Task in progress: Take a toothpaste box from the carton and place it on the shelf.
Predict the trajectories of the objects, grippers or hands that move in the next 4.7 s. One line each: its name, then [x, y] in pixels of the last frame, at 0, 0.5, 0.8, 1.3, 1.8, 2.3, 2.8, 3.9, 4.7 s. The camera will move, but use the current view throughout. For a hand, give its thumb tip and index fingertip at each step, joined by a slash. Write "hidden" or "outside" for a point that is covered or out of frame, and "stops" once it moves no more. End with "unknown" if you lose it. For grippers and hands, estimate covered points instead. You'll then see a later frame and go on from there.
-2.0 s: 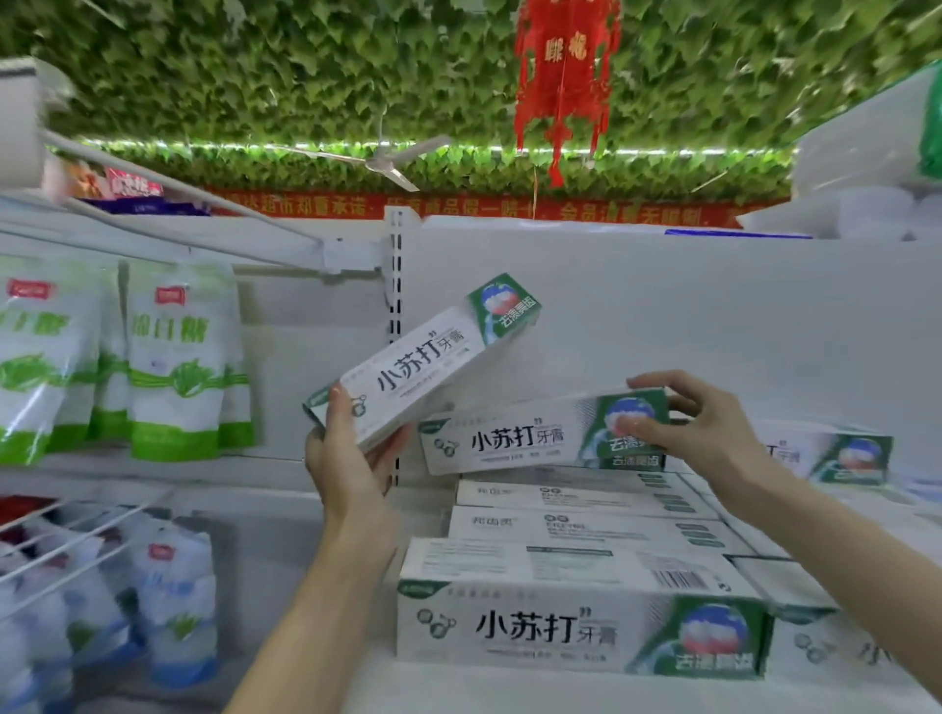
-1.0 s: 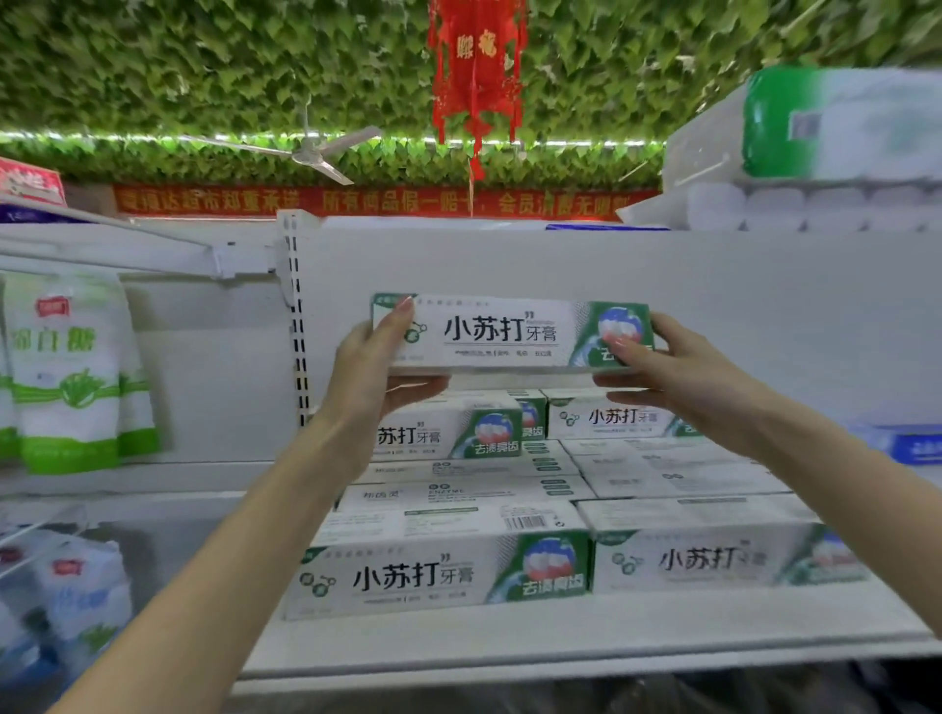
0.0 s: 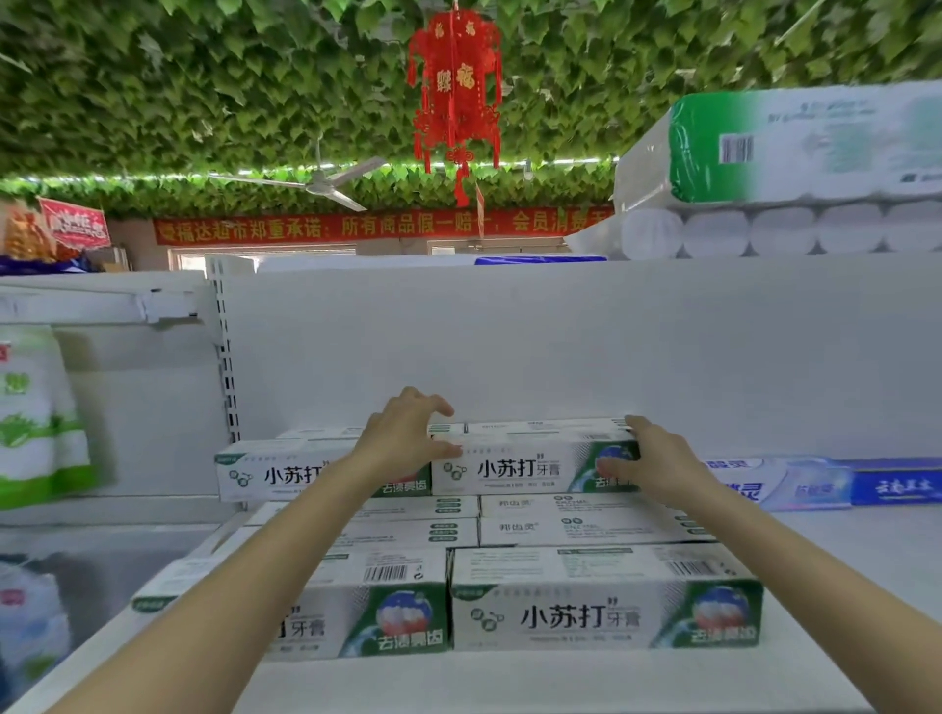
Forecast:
left hand: [464, 447]/[451, 408] [507, 481]/[480, 432] [547, 586]/[509, 496] outside unknown
right hand: [596, 462]/[619, 431] [604, 491]/[614, 408] [626, 568]/[616, 447] outside outside outside outside outside outside

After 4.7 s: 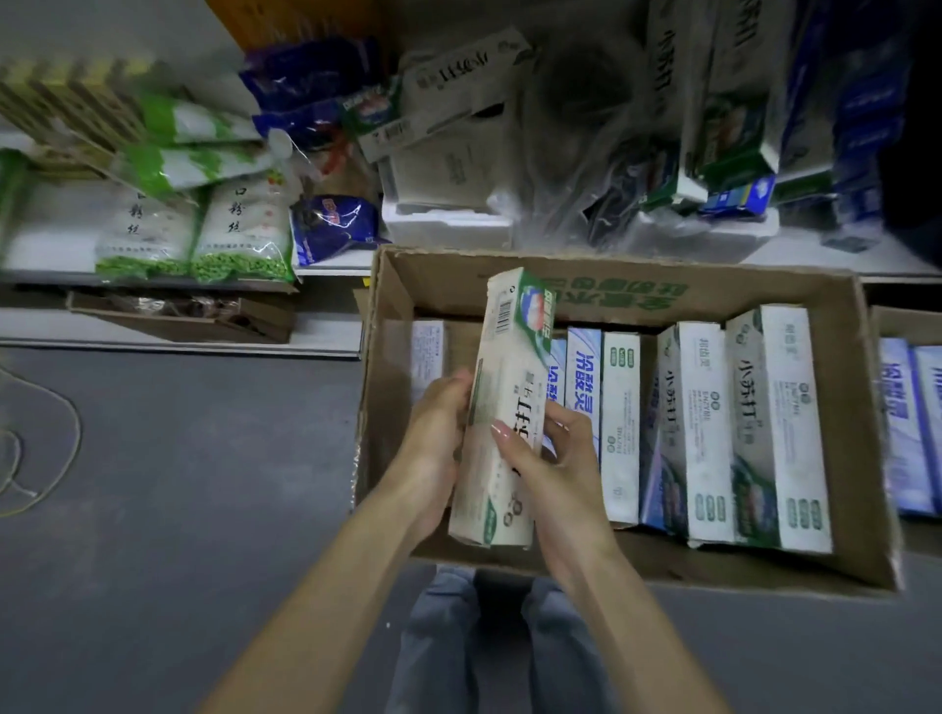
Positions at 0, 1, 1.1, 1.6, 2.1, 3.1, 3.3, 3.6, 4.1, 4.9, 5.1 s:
white and green toothpaste box: [503, 408] [497, 415] [497, 416] [492, 412] [487, 420] [511, 417] [515, 424] hidden hidden hidden hidden
blue and white toothpaste box: [583, 390] [583, 390] [583, 390] [582, 420] [588, 431] [648, 455] [787, 493] hidden hidden hidden hidden
left hand: [477, 373]/[497, 384] [504, 416]/[488, 401] [501, 417]/[485, 401] [494, 412]/[483, 395] [488, 415]/[475, 399] [504, 415]/[504, 385] [508, 418]/[507, 371] unknown
right hand: [493, 428]/[529, 404] [588, 372]/[584, 345] [584, 367]/[581, 337] [576, 347]/[584, 331] [576, 361]/[594, 346] [631, 398]/[652, 343] [828, 363]/[886, 317] unknown

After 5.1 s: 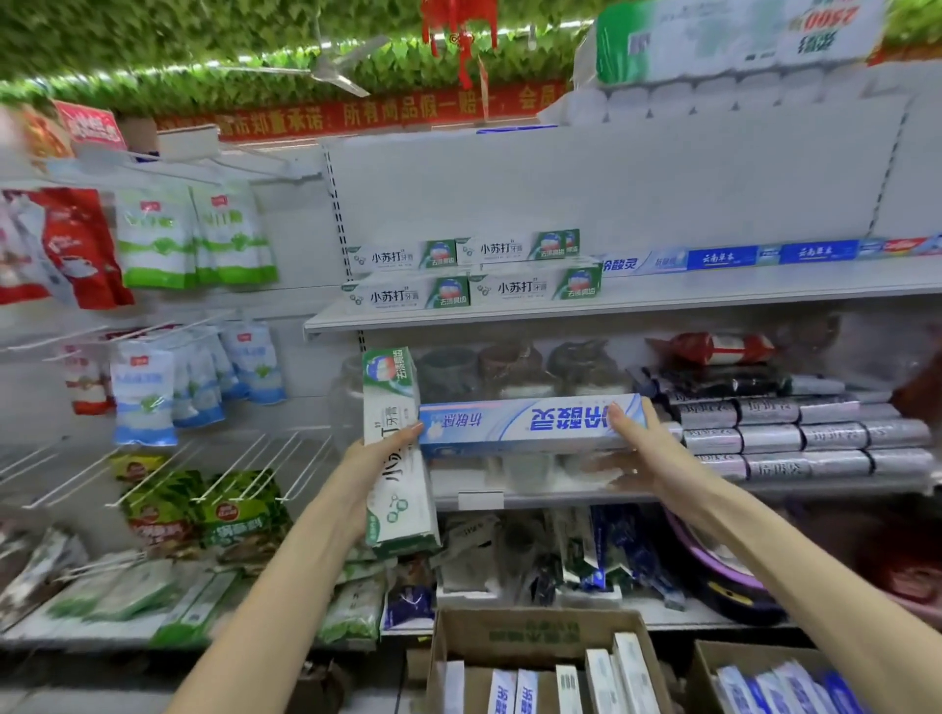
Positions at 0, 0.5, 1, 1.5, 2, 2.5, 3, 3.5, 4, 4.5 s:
white and green toothpaste box: [397, 449] [548, 413] [625, 425] [661, 410] [707, 415] [690, 427] [697, 361] [633, 282] [609, 249] [608, 236]
blue and white toothpaste box: [531, 424] [667, 375] [735, 383] [800, 393] [768, 424] [745, 429] [759, 355] [739, 267] [663, 269] [672, 260]
left hand: [424, 429]/[420, 439] [572, 397]/[561, 409] [642, 410]/[639, 425] [694, 403]/[664, 398] [742, 416]/[724, 404] [717, 423]/[708, 420] [727, 355]/[714, 351] [648, 266]/[644, 272] [629, 225]/[614, 239] [619, 217]/[616, 225]
right hand: [593, 407]/[598, 410] [712, 339]/[724, 355] [778, 359]/[769, 361] [797, 316]/[784, 337] [738, 346]/[733, 367] [710, 379]/[709, 375] [737, 322]/[728, 301] [695, 258]/[681, 243] [638, 267]/[623, 255] [681, 248]/[676, 239]

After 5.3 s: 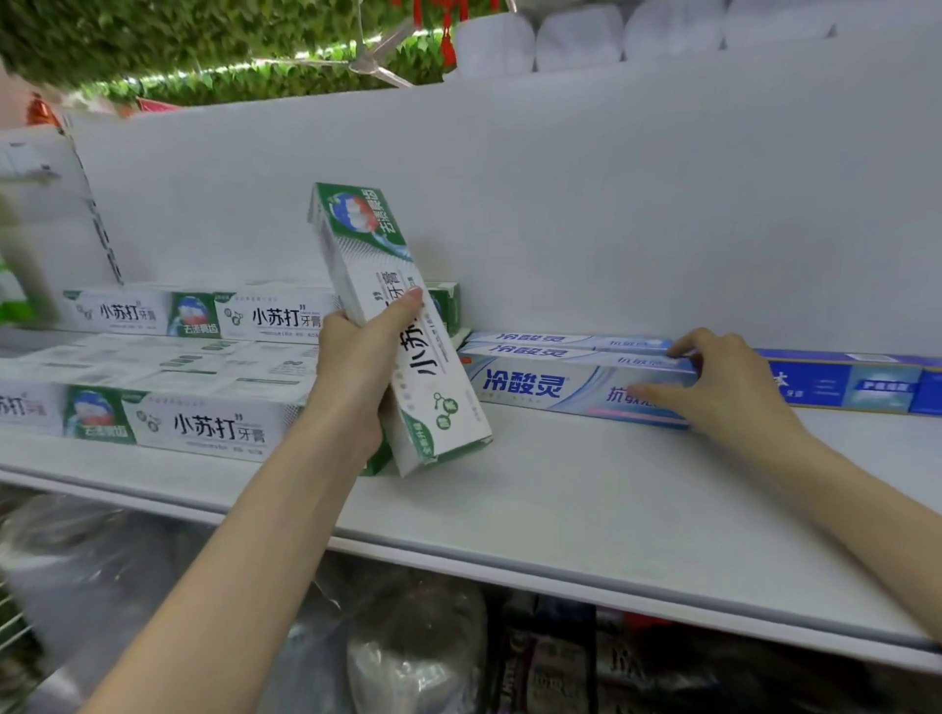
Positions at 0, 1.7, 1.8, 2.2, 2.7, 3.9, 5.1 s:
white and green toothpaste box: [400, 327] outside outside outside [131, 294] [149, 318] hidden
right hand: [628, 390]/[667, 357] outside/[49, 393] outside/[22, 387] outside/[48, 311] [128, 267]/[166, 305] [164, 304]/[227, 255] outside

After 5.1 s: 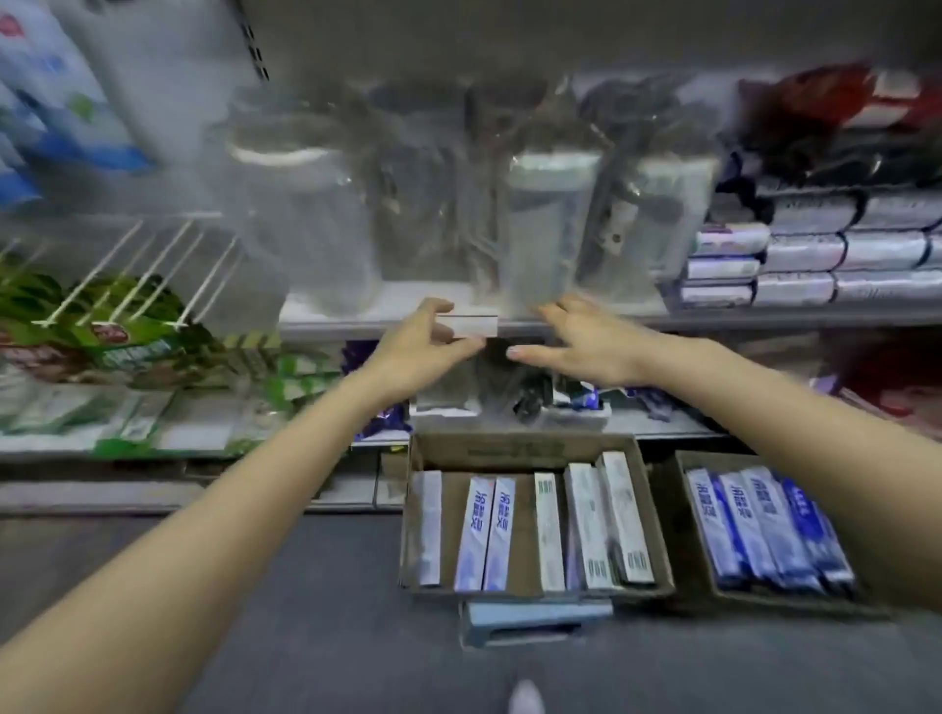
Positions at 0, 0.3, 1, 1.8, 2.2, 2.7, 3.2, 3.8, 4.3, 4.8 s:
blue and white toothpaste box: [500, 533] [500, 533] [501, 534] [502, 519] [508, 518] [550, 530] [806, 652] hidden outside outside
blue and white toothpaste box: [474, 533] [474, 533] [477, 535] [478, 519] [483, 518] [515, 533] [700, 644] hidden hidden outside
left hand: [490, 338]/[459, 306] [486, 465]/[461, 453] [477, 541]/[475, 543] [487, 525]/[485, 525] [490, 524]/[486, 524] [525, 546]/[531, 543] [703, 676]/[700, 625] unknown
right hand: [506, 346]/[528, 298] [539, 449]/[556, 431] [496, 541]/[499, 544] [495, 528]/[490, 538] [501, 527]/[499, 532] [547, 549]/[534, 551] [829, 686]/[744, 614] unknown

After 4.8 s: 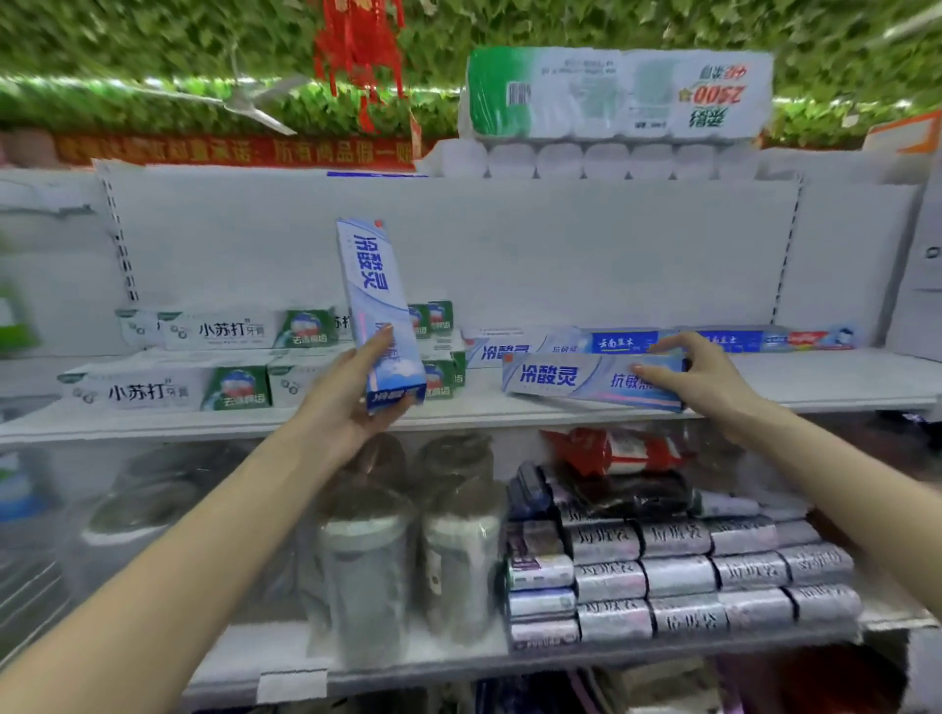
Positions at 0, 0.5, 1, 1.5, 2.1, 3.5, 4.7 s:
blue and white toothpaste box: [593, 378] [539, 358] [537, 339] [537, 339] [537, 339] [537, 339] hidden
blue and white toothpaste box: [380, 312] [410, 306] [503, 301] [576, 288] [572, 360] [525, 355] hidden
left hand: [395, 326]/[395, 341] [404, 330]/[404, 336] [486, 315]/[496, 327] [581, 320]/[579, 328] [539, 365]/[527, 358] [426, 406]/[417, 390] outside
right hand: [631, 366]/[649, 349] [579, 358]/[586, 334] [591, 316]/[592, 314] [589, 334]/[575, 336] [606, 364]/[596, 342] [457, 424]/[463, 390] outside

